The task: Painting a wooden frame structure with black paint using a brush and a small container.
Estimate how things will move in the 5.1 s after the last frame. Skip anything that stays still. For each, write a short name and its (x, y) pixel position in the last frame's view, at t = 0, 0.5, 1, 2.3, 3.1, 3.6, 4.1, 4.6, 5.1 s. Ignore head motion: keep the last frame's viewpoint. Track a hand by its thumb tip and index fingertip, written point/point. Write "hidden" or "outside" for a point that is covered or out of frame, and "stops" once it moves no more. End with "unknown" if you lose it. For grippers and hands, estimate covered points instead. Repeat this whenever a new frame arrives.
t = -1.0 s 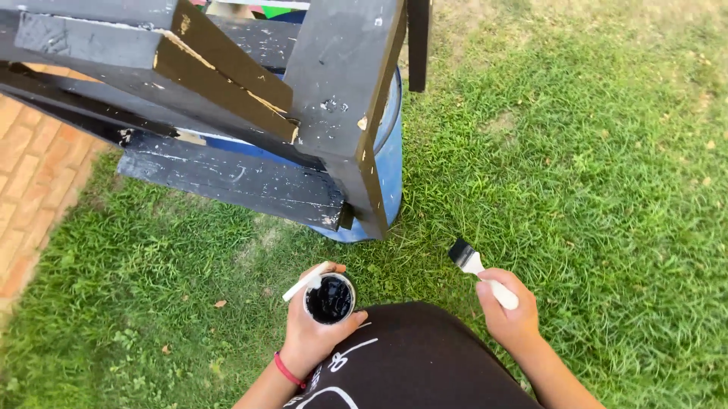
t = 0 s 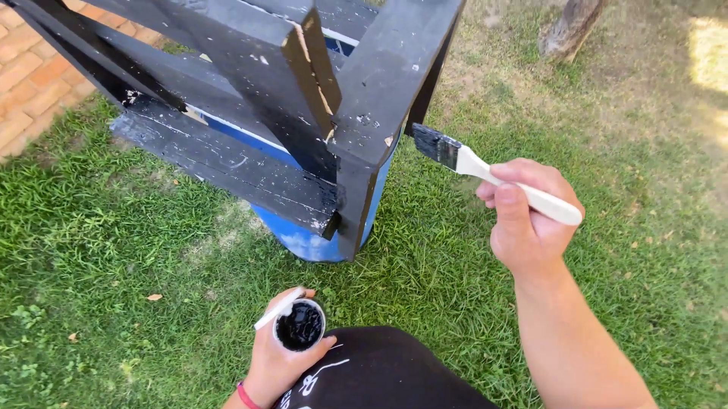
white-handled paintbrush: (491, 173) (687, 95) (622, 180) (509, 242) (346, 337) (187, 267) (88, 241) (134, 256) (153, 279)
small paint container with white flip lid: (297, 325) (277, 326) (271, 314) (256, 307) (279, 296) (170, 243) (91, 218) (105, 222) (134, 246)
left hand: (333, 337)/(309, 295) (312, 334)/(287, 292) (306, 327)/(283, 283) (291, 314)/(264, 274) (295, 285)/(263, 254) (191, 243)/(167, 207) (103, 217)/(102, 184) (115, 224)/(111, 190) (147, 239)/(131, 207)
right hand: (506, 187)/(497, 169) outside/(721, 88) (641, 204)/(636, 173) (542, 246)/(528, 234) (343, 360)/(351, 315) (175, 286)/(190, 248) (77, 248)/(95, 222) (118, 258)/(140, 239) (138, 286)/(157, 259)

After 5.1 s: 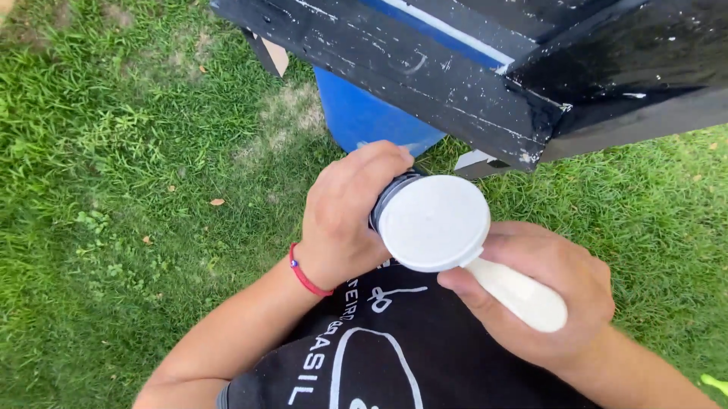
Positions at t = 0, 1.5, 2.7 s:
white-handled paintbrush: (485, 274) outside outside
small paint container with white flip lid: (419, 220) (113, 12) outside
left hand: (426, 207)/(404, 164) (146, 42)/outside (101, 19)/outside
right hand: (449, 276)/(482, 247) outside outside

